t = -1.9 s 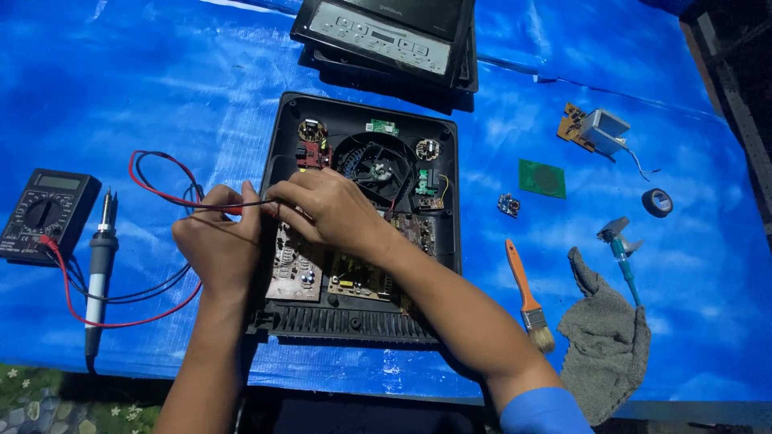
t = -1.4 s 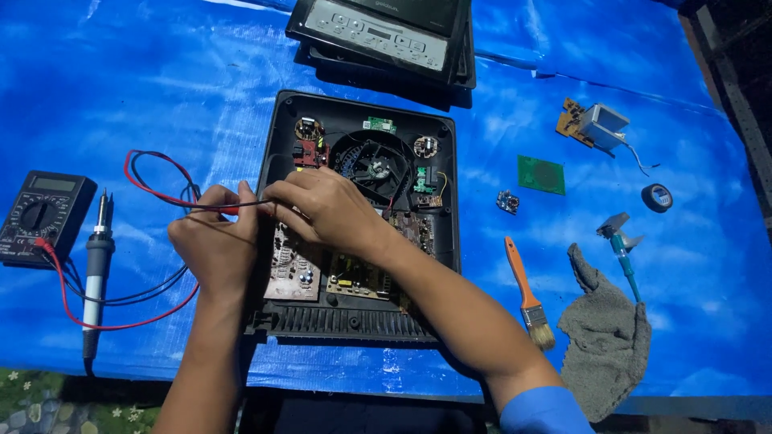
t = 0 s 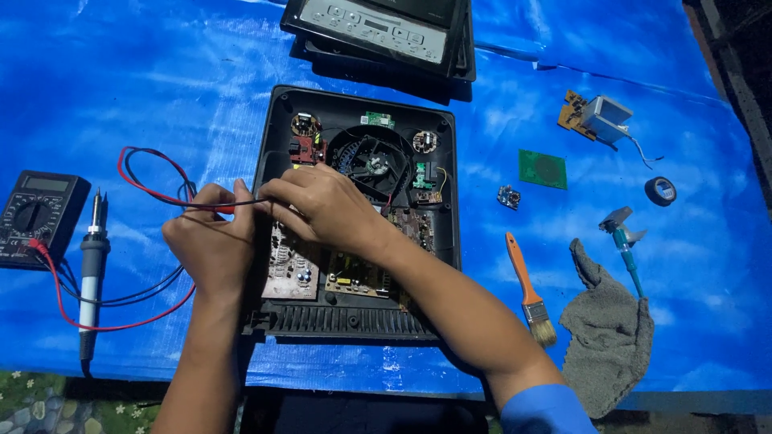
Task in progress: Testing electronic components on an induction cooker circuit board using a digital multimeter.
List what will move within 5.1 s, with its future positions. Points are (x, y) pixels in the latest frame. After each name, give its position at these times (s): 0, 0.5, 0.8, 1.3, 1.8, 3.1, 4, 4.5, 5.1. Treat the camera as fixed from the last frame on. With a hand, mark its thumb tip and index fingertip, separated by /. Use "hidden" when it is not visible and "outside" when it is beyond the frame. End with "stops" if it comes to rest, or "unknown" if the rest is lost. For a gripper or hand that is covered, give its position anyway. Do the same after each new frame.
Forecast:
red multimeter probe: (229, 209) (236, 211) (233, 214) (235, 217) (238, 217) (251, 209) (253, 211) stops
black multimeter probe: (268, 199) (273, 196) (268, 195) (278, 189) (284, 186) stops
left hand: (239, 182)/(236, 211) (245, 185)/(237, 211) (239, 188)/(239, 216) (240, 194)/(240, 219) (241, 192)/(243, 217) (260, 185)/(258, 213) (261, 188)/(256, 217) stops
right hand: (268, 208)/(266, 195) (275, 205)/(268, 191) (274, 205)/(268, 192) (277, 200)/(274, 188) (280, 196)/(276, 185) (288, 196)/(290, 195) stops

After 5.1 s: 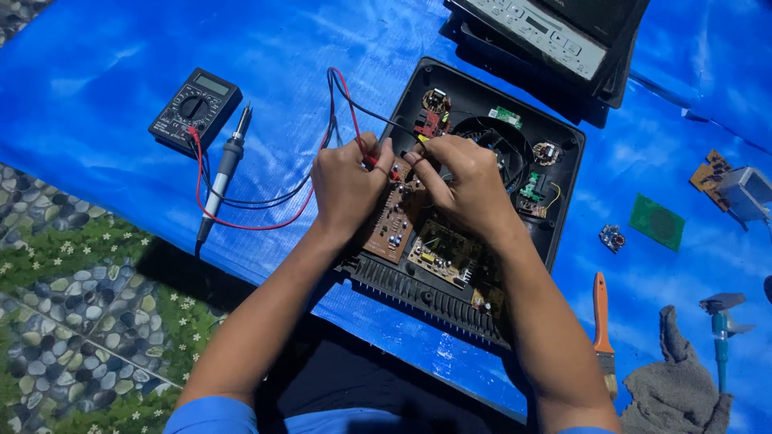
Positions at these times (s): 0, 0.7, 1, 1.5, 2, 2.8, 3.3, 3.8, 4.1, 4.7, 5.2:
left hand: (389, 141)/(375, 168) (376, 141)/(369, 168) (375, 146)/(367, 170) (373, 145)/(365, 170) (374, 147)/(367, 170) (373, 151)/(364, 171) (374, 158)/(365, 174) (375, 161)/(368, 179) (379, 164)/(368, 179) stops

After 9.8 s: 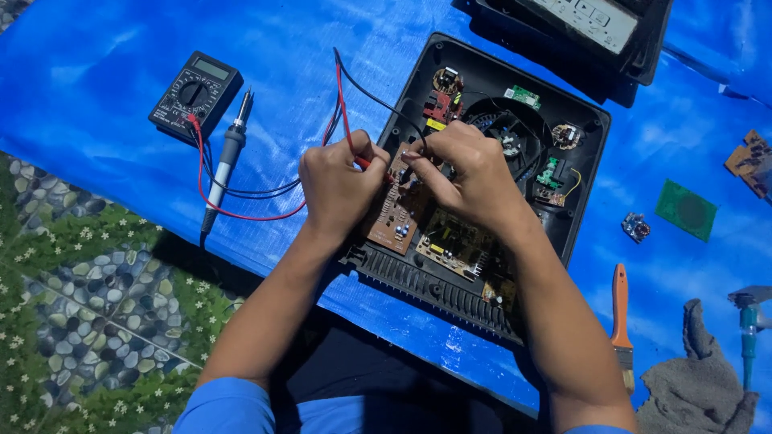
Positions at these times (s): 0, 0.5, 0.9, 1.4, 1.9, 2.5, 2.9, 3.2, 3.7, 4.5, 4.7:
left hand: (377, 157)/(369, 168) (373, 156)/(367, 169) (373, 157)/(366, 169) (375, 149)/(372, 168) (401, 157)/(384, 173) (390, 137)/(374, 167) (389, 138)/(375, 168) (388, 139)/(375, 169) stops

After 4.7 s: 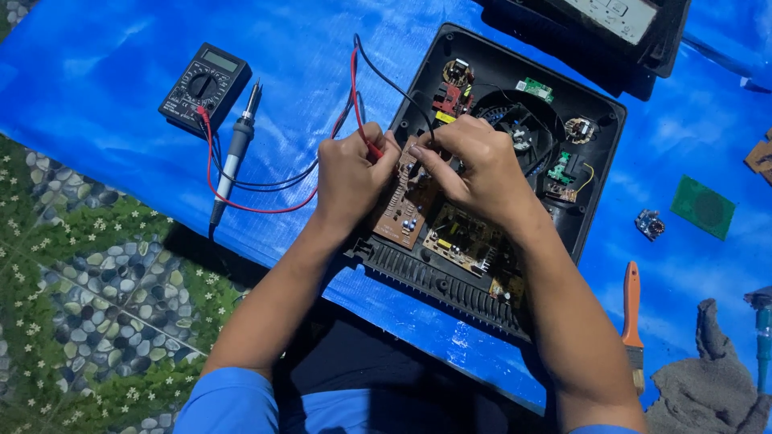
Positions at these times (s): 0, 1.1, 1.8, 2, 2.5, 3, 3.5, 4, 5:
red multimeter probe: (376, 152) (394, 138) (395, 129) (397, 128) (397, 122) (397, 120) (399, 120) (393, 123) (392, 123)
left hand: (390, 136)/(380, 162) (410, 139)/(391, 151) (403, 129)/(390, 140) (402, 130)/(389, 139) (402, 122)/(392, 135) (400, 121)/(391, 134) (404, 121)/(394, 132) (399, 124)/(390, 138) (397, 121)/(388, 136)

